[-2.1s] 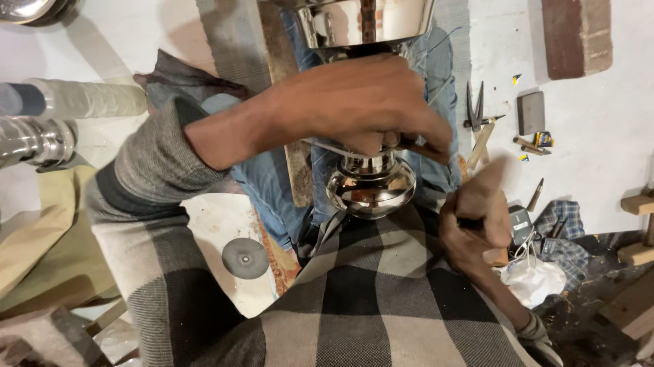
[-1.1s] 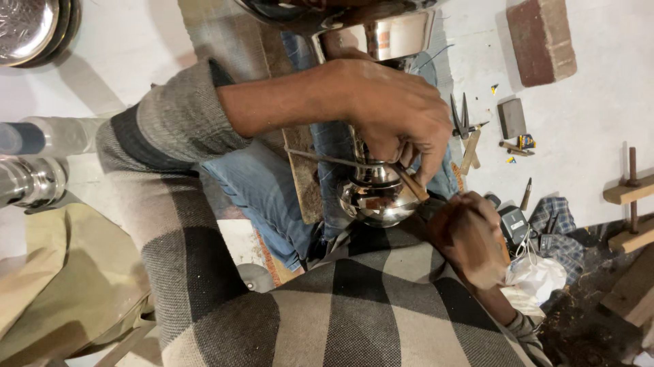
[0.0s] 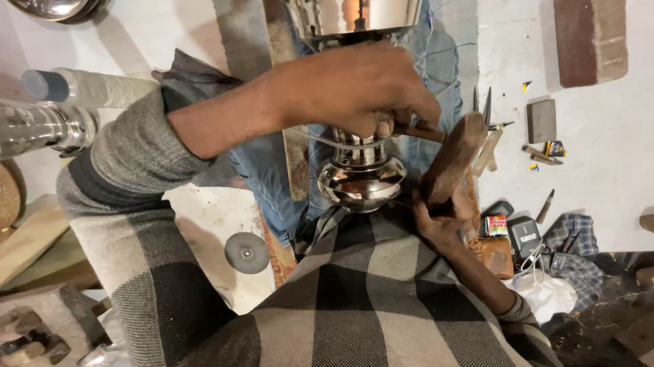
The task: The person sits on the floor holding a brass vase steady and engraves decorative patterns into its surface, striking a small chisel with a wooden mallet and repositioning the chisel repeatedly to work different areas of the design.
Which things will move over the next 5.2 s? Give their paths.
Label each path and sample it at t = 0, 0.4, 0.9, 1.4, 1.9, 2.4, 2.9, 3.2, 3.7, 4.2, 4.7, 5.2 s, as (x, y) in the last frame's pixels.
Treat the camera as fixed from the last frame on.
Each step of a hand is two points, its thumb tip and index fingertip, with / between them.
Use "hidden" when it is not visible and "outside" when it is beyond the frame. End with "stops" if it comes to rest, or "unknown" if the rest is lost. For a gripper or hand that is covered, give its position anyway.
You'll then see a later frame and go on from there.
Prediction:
wooden mallet stick: (452, 161) (454, 190) (493, 167) (410, 94) (383, 88) (451, 121) (464, 195) (476, 215) (469, 220) (550, 280) (496, 88) (472, 141)
small metal chisel: (414, 131) (404, 159) (400, 135) (346, 121) (361, 126) (394, 133) (407, 165) (413, 181) (413, 186) (279, 99) (252, 145) (405, 76)
left hand: (386, 118)/(429, 112) (377, 144)/(420, 156) (363, 128)/(416, 124) (340, 130)/(346, 117) (340, 138)/(353, 120) (352, 148)/(393, 119) (369, 140)/(410, 152) (392, 142)/(416, 166) (392, 154)/(421, 174) (295, 115)/(287, 95) (260, 140)/(248, 133) (364, 71)/(410, 62)
right hand: (413, 186)/(434, 165) (419, 192)/(427, 187) (440, 203)/(458, 182) (466, 148)/(468, 88) (492, 109)/(433, 50) (484, 170)/(482, 122) (437, 214)/(450, 216) (436, 193)/(447, 192) (437, 200)/(451, 199) (436, 221)/(466, 209) (431, 152)/(444, 133) (439, 189)/(453, 168)

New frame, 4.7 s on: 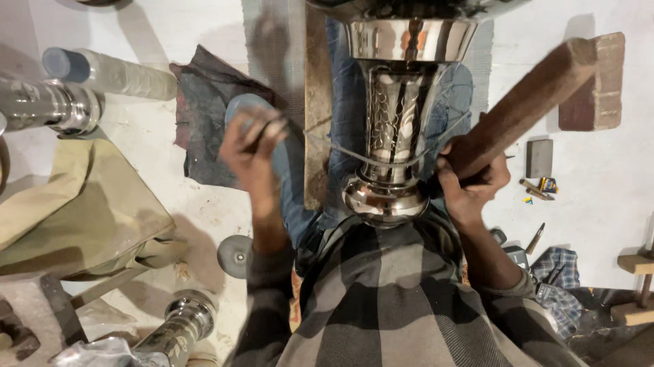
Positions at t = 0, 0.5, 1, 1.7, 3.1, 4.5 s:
wooden mallet stick: (516, 110) (482, 158) (505, 140) (472, 198) (558, 59) (538, 142)
small metal chisel: (268, 131) (444, 81) (446, 100) (438, 134) (402, 74) (451, 101)
left hand: (276, 128)/(266, 118) (401, 71)/(454, 67) (405, 84)/(457, 85) (411, 106)/(454, 118) (370, 87)/(394, 64) (404, 84)/(462, 81)
right hand: (444, 163)/(459, 147) (444, 201)/(460, 183) (455, 186)/(499, 153) (441, 198)/(460, 191) (561, 113)/(557, 112) (513, 170)/(541, 139)

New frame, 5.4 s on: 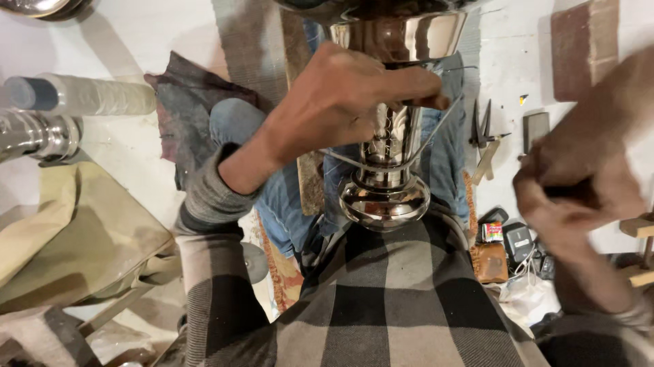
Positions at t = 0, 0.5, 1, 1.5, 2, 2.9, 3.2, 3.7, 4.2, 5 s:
wooden mallet stick: (593, 117) (512, 21) (443, 29) (507, 44) (442, 48) (544, 151) (544, 181) (518, 66) (552, 14) (529, 75)
small metal chisel: (421, 101) (389, 64) (365, 72) (393, 69) (389, 85) (424, 100) (425, 128) (394, 72) (388, 66) (413, 92)
left hand: (376, 93)/(433, 83) (361, 86)/(381, 57) (360, 81)/(368, 62) (362, 81)/(393, 50) (362, 94)/(405, 64) (382, 87)/(446, 87) (388, 96)/(436, 118) (369, 84)/(403, 60) (362, 82)/(378, 52) (369, 101)/(413, 80)
right hand: (523, 170)/(552, 151) (555, 102)/(542, 42) (554, 83)/outside (513, 101)/outside (533, 102)/(543, 35) (522, 187)/(547, 156) (515, 178)/(529, 165) (573, 140)/(587, 57) (547, 90)/(565, 56) (531, 147)/(556, 99)

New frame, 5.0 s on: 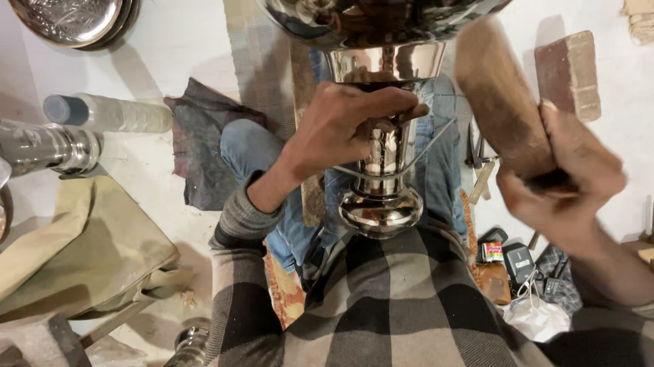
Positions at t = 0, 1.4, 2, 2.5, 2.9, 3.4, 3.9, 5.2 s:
wooden mallet stick: (506, 102) (474, 74) (534, 81) (452, 46) (450, 68) (506, 177) (505, 162) (493, 147)
small metal chisel: (407, 115) (397, 90) (402, 93) (388, 84) (392, 98) (419, 129) (424, 100) (421, 121)
left hand: (368, 123)/(406, 105) (364, 93)/(397, 78) (358, 102)/(399, 72) (360, 101)/(383, 66) (364, 95)/(396, 80) (385, 106)/(436, 116) (385, 95)/(432, 82) (382, 100)/(425, 105)
right hand: (514, 165)/(529, 122) (487, 143)/(512, 88) (540, 147)/(556, 74) (535, 117)/(514, 26) (535, 131)/(526, 57) (503, 184)/(536, 186) (472, 199)/(486, 184) (503, 186)/(537, 155)

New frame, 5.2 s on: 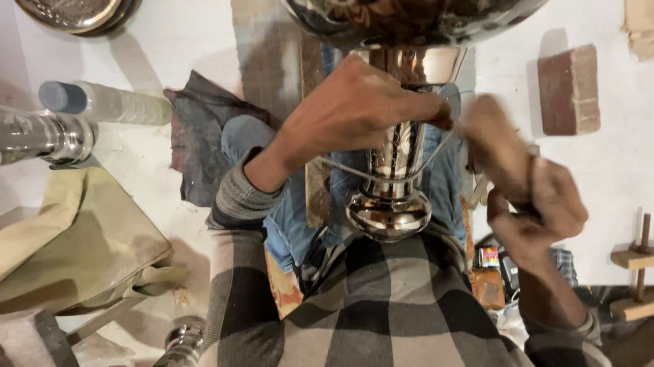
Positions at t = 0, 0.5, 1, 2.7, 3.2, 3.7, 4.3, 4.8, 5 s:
wooden mallet stick: (501, 151) (487, 118) (491, 85) (547, 94) (550, 76) (554, 57) (511, 145) (414, 83) (397, 66)
small metal chisel: (434, 120) (417, 108) (401, 96) (327, 172) (303, 190) (327, 158) (374, 117) (384, 120) (380, 117)
large shiny engraved metal vase: (409, 82) (409, 82) (409, 82) (409, 82) (416, 86) (424, 90) (447, 105) stops
left hand: (395, 98)/(440, 104) (375, 109)/(413, 86) (373, 97)/(405, 78) (337, 186)/(327, 161) (315, 199)/(302, 180) (342, 169)/(326, 146) (387, 127)/(379, 104) (379, 126)/(382, 121) (374, 126)/(380, 113)
right hand: (508, 190)/(547, 159) (555, 182)/(575, 111) (535, 162)/(542, 77) (493, 120)/(511, 86) unknown

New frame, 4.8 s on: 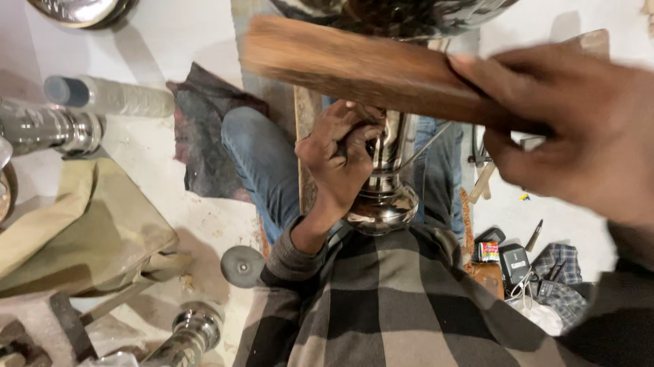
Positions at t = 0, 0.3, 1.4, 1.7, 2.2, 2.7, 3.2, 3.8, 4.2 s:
wooden mallet stick: (388, 76) (370, 60) (412, 75) (476, 58) (423, 116) (498, 104) (506, 150) (446, 80) (421, 76)
small metal chisel: (366, 114) (362, 110) (382, 113) (392, 109) (396, 114) (400, 118) (416, 131) (396, 112) (390, 113)
left hand: (362, 120)/(362, 115) (357, 120)/(361, 107) (362, 132)/(389, 102) (360, 141)/(394, 99) (356, 150)/(393, 121) (369, 121)/(407, 98) (367, 127)/(435, 117) (369, 128)/(396, 112) (367, 132)/(395, 92)
right hand: (495, 121)/(471, 62) (490, 88)/(420, 15) (524, 108)/(474, 57) (521, 130)/(524, 60) (511, 151)/(508, 108) (487, 176)/(524, 132) (472, 200)/(493, 174) (524, 132)/(524, 66) (523, 119)/(502, 43)

